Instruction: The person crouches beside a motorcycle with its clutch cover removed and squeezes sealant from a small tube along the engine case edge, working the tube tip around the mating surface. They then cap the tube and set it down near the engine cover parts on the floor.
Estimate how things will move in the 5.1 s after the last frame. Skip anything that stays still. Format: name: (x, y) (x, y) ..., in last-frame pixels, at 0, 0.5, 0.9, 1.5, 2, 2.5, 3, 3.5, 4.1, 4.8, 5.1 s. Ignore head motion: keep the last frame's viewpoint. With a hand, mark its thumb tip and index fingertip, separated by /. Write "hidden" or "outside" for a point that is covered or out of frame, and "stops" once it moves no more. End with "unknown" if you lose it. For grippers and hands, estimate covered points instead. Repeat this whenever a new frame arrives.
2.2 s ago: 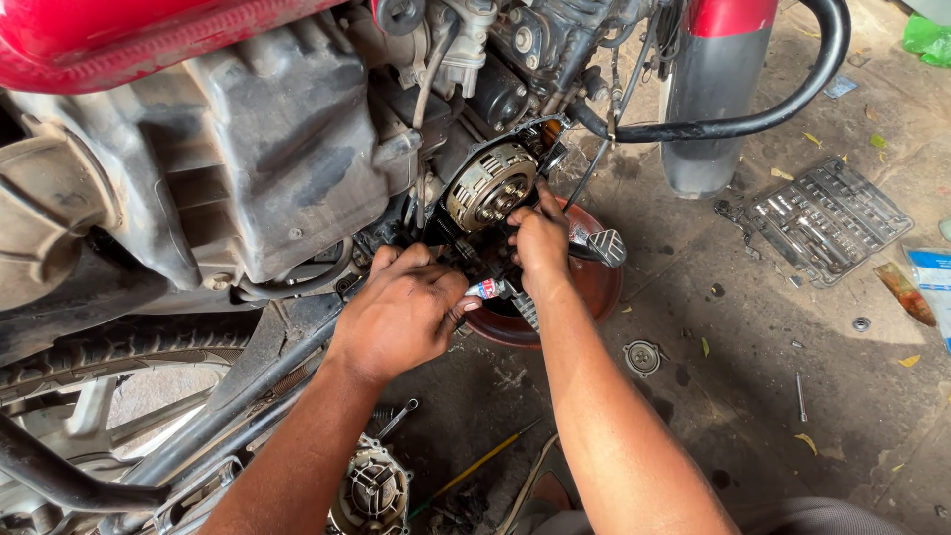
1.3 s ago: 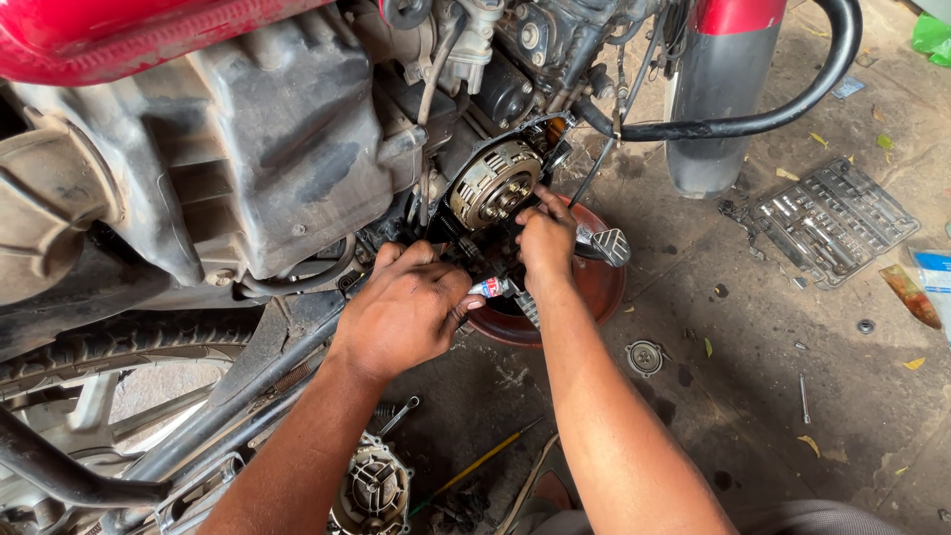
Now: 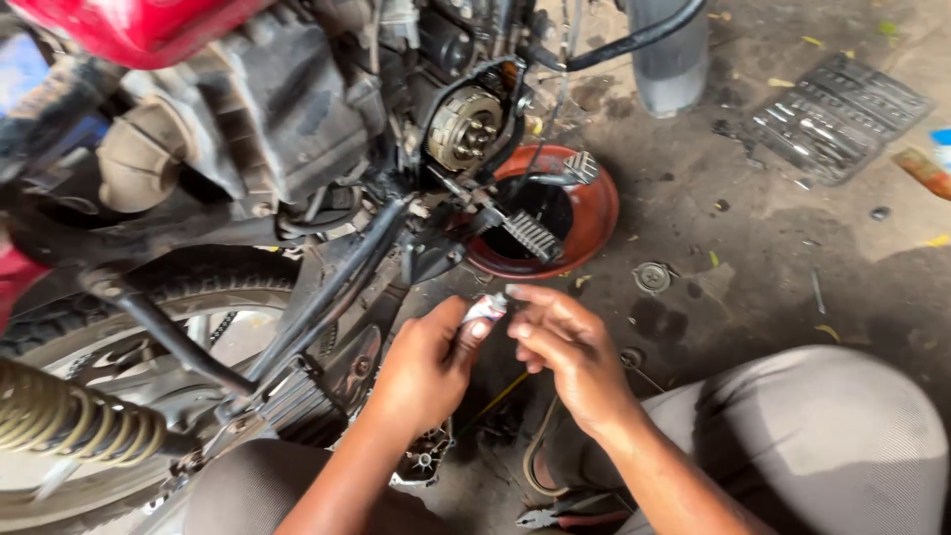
small white, red and blue sealant tube: (486, 308) (484, 305) (476, 298) (432, 233) stops
left hand: (488, 324)/(464, 338) (482, 319)/(467, 319) (474, 312)/(465, 308) (425, 248)/(433, 224) (439, 241)/(435, 220) stops
right hand: (519, 330)/(507, 297) (522, 328)/(506, 293) (517, 329)/(504, 289) (475, 181)/(489, 159) (461, 186)/(462, 154) (465, 184)/(462, 152) (459, 193)/(448, 170) (461, 194)/(449, 173) (460, 190)/(448, 167) (464, 196)/(453, 177) (475, 186)/(469, 176)

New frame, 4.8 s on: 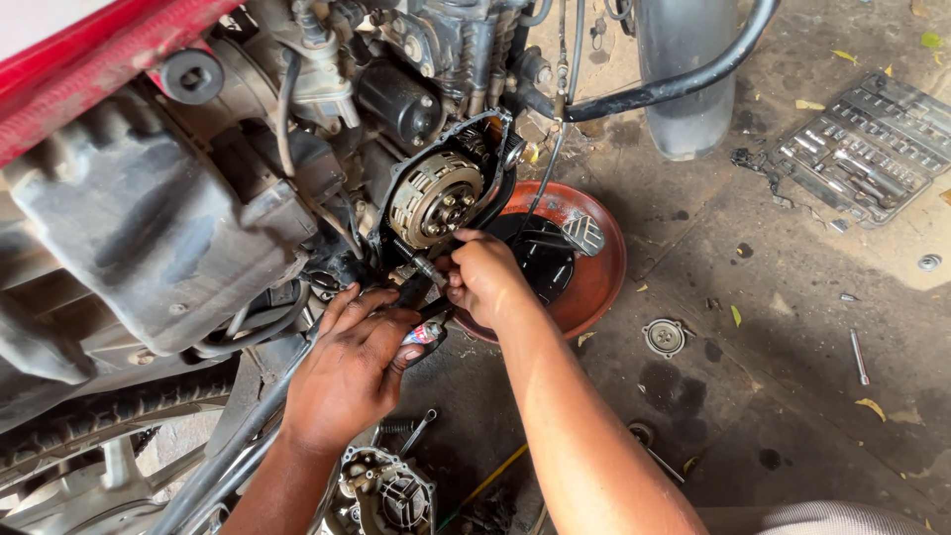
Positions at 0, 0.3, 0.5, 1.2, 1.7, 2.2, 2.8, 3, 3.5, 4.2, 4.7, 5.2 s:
right hand: (457, 257)/(443, 232) (470, 244)/(463, 229) (463, 244)/(457, 230) (463, 238)/(459, 230) (454, 240)/(447, 237) (456, 244)/(448, 221) (455, 245)/(445, 232) (455, 245)/(445, 230) (482, 247)/(470, 219) (483, 244)/(463, 215) (479, 238)/(465, 212) (474, 243)/(458, 220)

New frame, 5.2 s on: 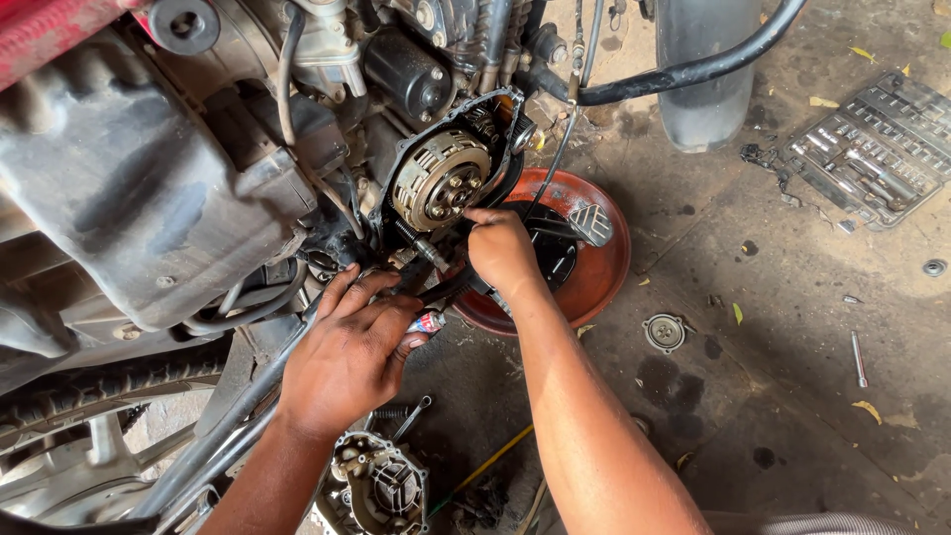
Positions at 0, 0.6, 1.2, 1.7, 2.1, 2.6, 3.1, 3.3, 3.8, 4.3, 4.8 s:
right hand: (481, 232)/(466, 208) (480, 233)/(467, 208) (494, 324)/(469, 301) (471, 327)/(450, 295) (453, 306)/(461, 261) (412, 271)/(452, 211) (416, 264)/(456, 228) (402, 268)/(463, 212) (402, 276)/(435, 221) (403, 273)/(428, 219) (423, 270)/(428, 241)

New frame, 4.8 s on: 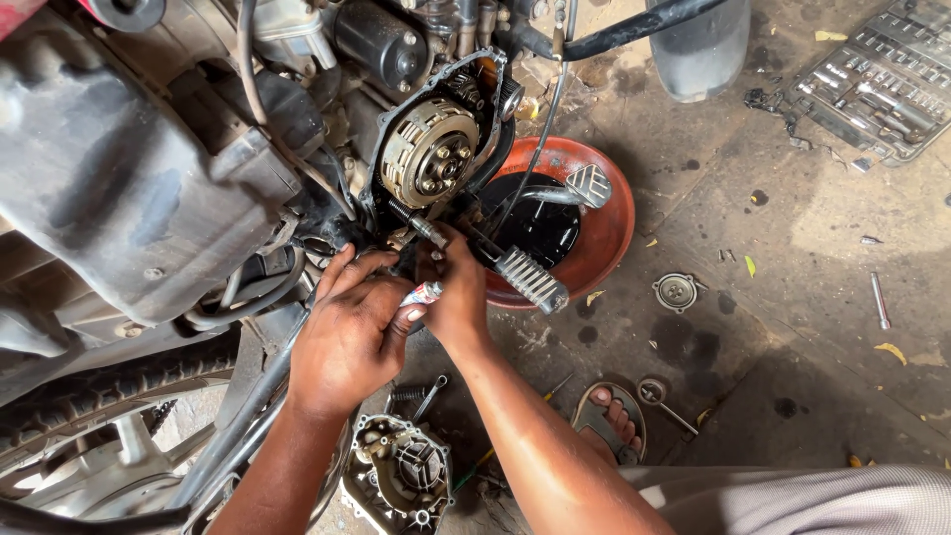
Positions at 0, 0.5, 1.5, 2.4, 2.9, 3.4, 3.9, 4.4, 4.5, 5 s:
right hand: (424, 257)/(427, 227) (453, 263)/(464, 236) (499, 230)/(509, 224) (492, 327)/(480, 272) (476, 332)/(456, 281) (462, 302)/(455, 261) (413, 264)/(443, 206) stops

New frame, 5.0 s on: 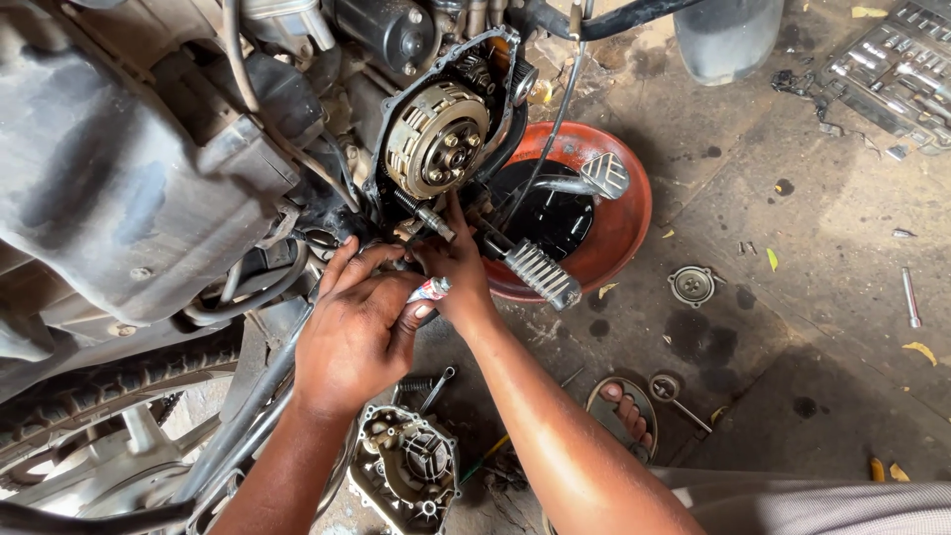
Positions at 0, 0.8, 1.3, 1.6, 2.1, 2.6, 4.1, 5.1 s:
small white, red and blue sealant tube: (429, 290) (431, 292) (431, 293) (429, 295) (427, 296) (437, 291) (299, 234) (299, 245)
left hand: (430, 308)/(427, 282) (430, 310)/(427, 284) (428, 311)/(430, 285) (428, 311)/(430, 284) (426, 314)/(425, 288) (422, 314)/(419, 296) (302, 256)/(329, 257) (298, 267)/(322, 263)
right hand: (417, 248)/(446, 186) (418, 251)/(410, 238) (420, 253)/(430, 201) (420, 253)/(430, 206) (418, 256)/(419, 221) (480, 282)/(472, 255) (399, 242)/(398, 239) (398, 246)/(404, 255)

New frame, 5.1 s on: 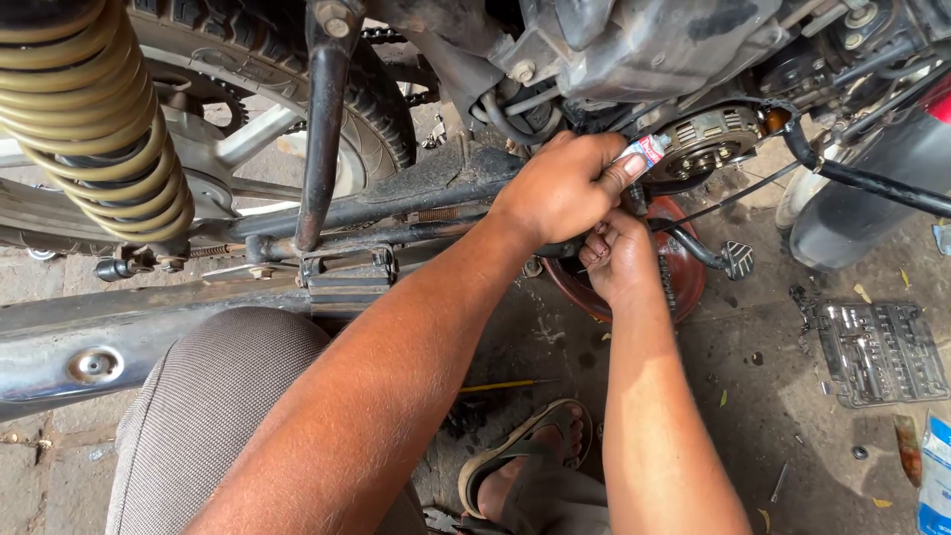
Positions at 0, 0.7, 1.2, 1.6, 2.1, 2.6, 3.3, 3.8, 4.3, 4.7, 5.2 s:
small white, red and blue sealant tube: (643, 152) (642, 153) (642, 153) (641, 155) (644, 158) (650, 154) (652, 162) (651, 179) (655, 186) (643, 168) (644, 170)
left hand: (642, 165)/(622, 174) (641, 166)/(623, 176) (643, 165)/(623, 176) (643, 166)/(619, 182) (644, 169)/(620, 181) (648, 169)/(622, 182) (654, 174)/(624, 184) (652, 192)/(629, 196) (652, 199)/(630, 200) (647, 177)/(626, 197) (647, 178)/(628, 197)
right hand: (604, 205)/(607, 215) (603, 203)/(606, 217) (602, 203)/(606, 210) (598, 205)/(603, 211) (598, 205)/(604, 208) (602, 203)/(601, 199) (605, 206)/(601, 200) (675, 236)/(678, 210) (662, 215)/(676, 177) (595, 248)/(613, 228) (597, 215)/(605, 191)

